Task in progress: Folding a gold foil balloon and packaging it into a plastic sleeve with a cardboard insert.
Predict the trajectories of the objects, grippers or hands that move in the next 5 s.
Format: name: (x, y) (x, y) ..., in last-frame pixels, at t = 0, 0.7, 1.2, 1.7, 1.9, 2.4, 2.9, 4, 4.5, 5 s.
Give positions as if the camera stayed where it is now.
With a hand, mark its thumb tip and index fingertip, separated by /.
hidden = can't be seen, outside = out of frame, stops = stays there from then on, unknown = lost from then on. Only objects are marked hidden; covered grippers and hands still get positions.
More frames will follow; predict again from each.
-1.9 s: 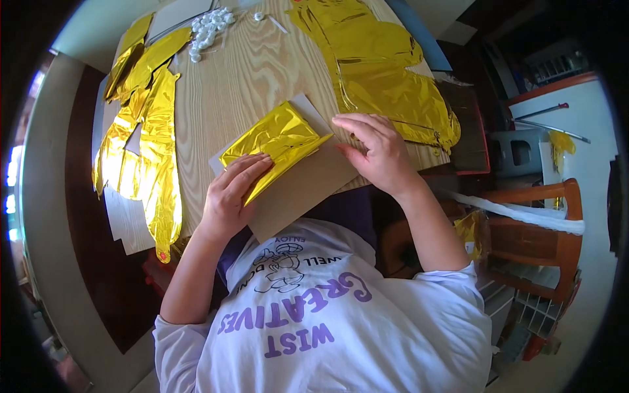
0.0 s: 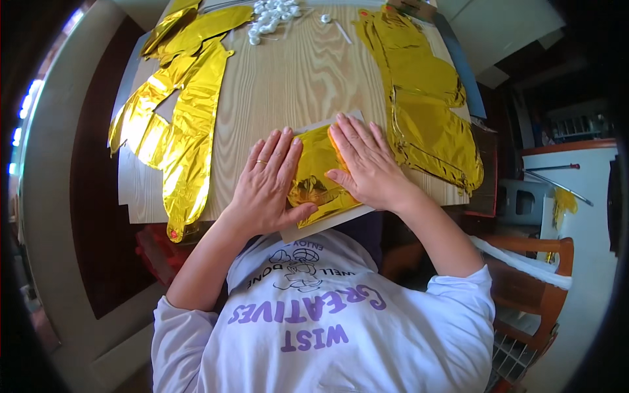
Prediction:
left hand: (313, 205)/(295, 141) (312, 191)/(287, 131) (293, 201)/(254, 148) (325, 187)/(299, 129) (324, 187)/(299, 133) (316, 190)/(289, 131) (319, 177)/(292, 121) (314, 184)/(307, 140) (303, 181)/(310, 145) (303, 176)/(295, 133)
right hand: (330, 172)/(335, 125) (319, 181)/(338, 132) (324, 174)/(343, 129) (339, 155)/(352, 117) (328, 175)/(342, 132) (327, 177)/(343, 133) (331, 152)/(346, 117) outside outside outside

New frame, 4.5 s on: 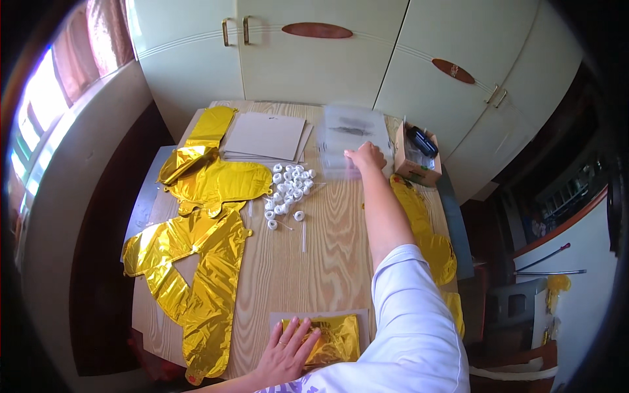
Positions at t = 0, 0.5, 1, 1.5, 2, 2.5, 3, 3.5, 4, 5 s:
clear plastic sleeve with warning text: (352, 135) (351, 137) (329, 271) (328, 306) (334, 324) (357, 310) (348, 293) (336, 283) (327, 274) (333, 279)
left hand: (308, 356)/(317, 332) (311, 365)/(308, 337) (291, 289)/(298, 275) (296, 316)/(298, 310) (328, 337)/(314, 304) (303, 312)/(312, 302) (309, 300)/(320, 290) (320, 281)/(321, 276) (305, 278)/(306, 275) (308, 295)/(315, 291)
right hand: (355, 152)/(362, 153) (353, 149)/(358, 153) (329, 303)/(330, 289) (310, 346)/(323, 317) (329, 339)/(323, 316) (347, 315)/(343, 313) (324, 365)/(327, 358) (334, 312)/(336, 301) (311, 294)/(316, 277) (334, 349)/(348, 330)

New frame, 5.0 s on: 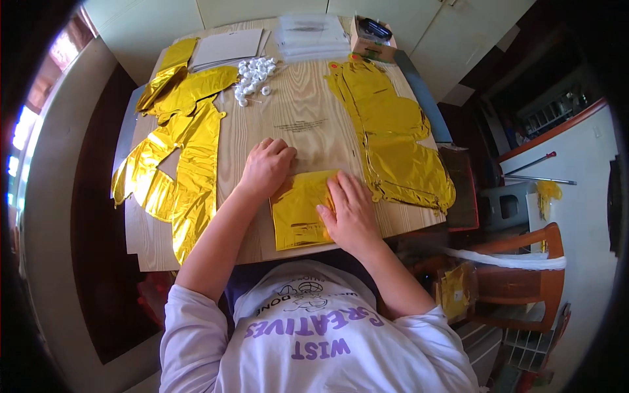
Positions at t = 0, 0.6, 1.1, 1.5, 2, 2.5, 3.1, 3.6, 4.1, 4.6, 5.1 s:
folded gold foil balloon: (307, 209) (320, 235) (386, 247) (340, 236) (346, 228) (343, 233) (336, 229) (339, 229) (299, 265) (316, 287) (315, 249)
cardboard insert: (306, 212) (319, 236) (380, 245) (334, 243) (341, 229) (338, 232) (333, 229) (333, 228) (296, 262) (312, 283) (311, 249)
clear plastic sleeve with warning text: (307, 138) (310, 150) (307, 161) (309, 166) (309, 159) (315, 159) (317, 157) (316, 167) (294, 234) (312, 281) (311, 249)
left hand: (286, 158)/(292, 153) (294, 174)/(297, 169) (293, 183)/(294, 179) (300, 197)/(299, 193) (290, 200)/(291, 200) (292, 193)/(294, 190) (279, 198)/(286, 188) (285, 228)/(296, 209) (257, 233)/(253, 201) (269, 309)/(273, 284) (285, 304)/(267, 261)
right hand: (321, 205)/(331, 181) (388, 257)/(388, 241) (400, 274)/(394, 268) (368, 255)/(363, 257) (365, 254)/(357, 253) (357, 259)/(351, 256) (349, 259)/(342, 256) (355, 259)/(346, 256) (345, 297)/(330, 275) (363, 277)/(350, 272) (354, 278)/(342, 250)

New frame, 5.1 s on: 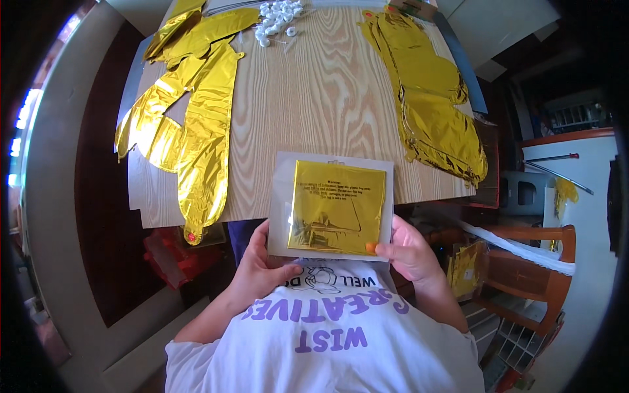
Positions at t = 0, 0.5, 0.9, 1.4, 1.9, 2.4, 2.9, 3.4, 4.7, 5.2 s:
folded gold foil balloon: (336, 207) (339, 195) (332, 183) (323, 162) stops
cardboard insert: (331, 206) (334, 194) (328, 183) (318, 161) stops
clear plastic sleeve with warning text: (331, 206) (334, 192) (327, 180) (321, 165) (321, 165) (321, 165) (321, 165) (321, 165) (321, 165) (318, 151)
thin white straw: hidden hidden hidden hidden hidden hidden hidden (391, 149) (372, 176) (371, 152)
left hand: (299, 268)/(282, 217) (302, 243)/(286, 209) (297, 217)/(266, 176) (335, 170)/(328, 122) (300, 225)/(294, 181) (333, 215)/(345, 170) (332, 215)/(331, 184) (321, 210)/(321, 203) (321, 207)/(322, 198) (322, 208)/(341, 198)
right hand: (378, 245)/(367, 212) (374, 244)/(401, 192) (371, 222)/(389, 185) (368, 220)/(380, 187) (373, 213)/(381, 188) (369, 202)/(370, 183) (297, 48)/(308, 51) (387, 133)/(392, 131) (380, 205)/(383, 190) (385, 207)/(388, 199)

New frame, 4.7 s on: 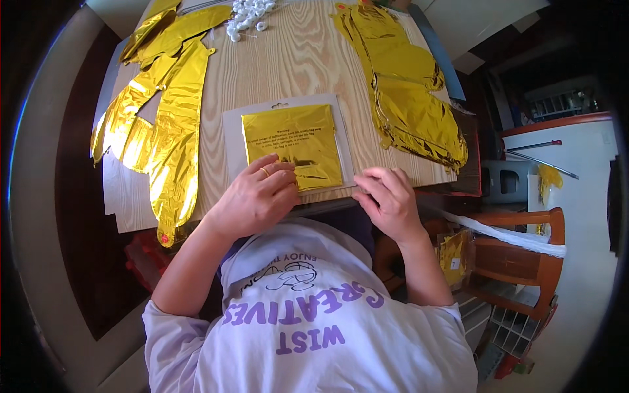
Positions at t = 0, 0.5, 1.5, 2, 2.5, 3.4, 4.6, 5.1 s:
folded gold foil balloon: (293, 149) (293, 149) (293, 149) (293, 149) (293, 149) (295, 153) (518, 177) hidden
cardboard insert: (289, 148) (289, 148) (289, 148) (289, 148) (289, 148) (291, 153) (515, 174) hidden
clear plastic sleeve with warning text: (289, 148) (290, 143) (289, 145) (292, 144) (293, 146) (292, 153) (513, 174) hidden
thin white straw: (345, 162) (342, 137) (342, 137) (342, 137) (342, 137) (346, 136) hidden hidden
peel-off adhesive backing strip: hidden (324, 196) (306, 221) hidden hidden hidden hidden hidden
left hand: (295, 200)/(295, 190) (296, 200)/(315, 189) (284, 231)/(283, 231) (191, 241)/(189, 245) (236, 275)/(227, 252) (251, 206)/(262, 173) (270, 241)/(284, 231) (262, 232)/(275, 216)
right hand: (357, 194)/(359, 178) (362, 196)/(365, 187) (332, 181)/(339, 178) (329, 191)/(338, 186) (352, 199)/(346, 177) (348, 177)/(357, 165) (526, 178)/(522, 179) (434, 138)/(429, 137)

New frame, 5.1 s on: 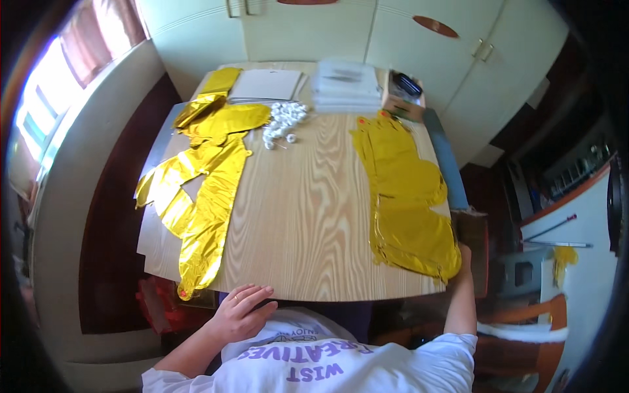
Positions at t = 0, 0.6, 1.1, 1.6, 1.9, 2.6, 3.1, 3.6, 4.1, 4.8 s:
gold foil letter balloon: (206, 108) (206, 108) (206, 108) (209, 108) (214, 100) stops
left hand: (265, 313)/(277, 304) (247, 267)/(258, 256) (197, 185)/(198, 176) (191, 129)/(188, 123) (192, 95)/(195, 95) (222, 128)/(223, 114) (265, 142)/(266, 127) (265, 145)/(267, 130) (264, 148)/(268, 130) (264, 151)/(270, 133)
right hand: (446, 246)/(442, 245) (460, 266)/(459, 261) (473, 264)/(472, 256) (286, 140)/(285, 134) (245, 142)/(245, 134) (321, 102)/(325, 101) (324, 88)/(339, 86) (327, 89)/(342, 86) (323, 106)/(333, 101) (329, 99)/(331, 97)

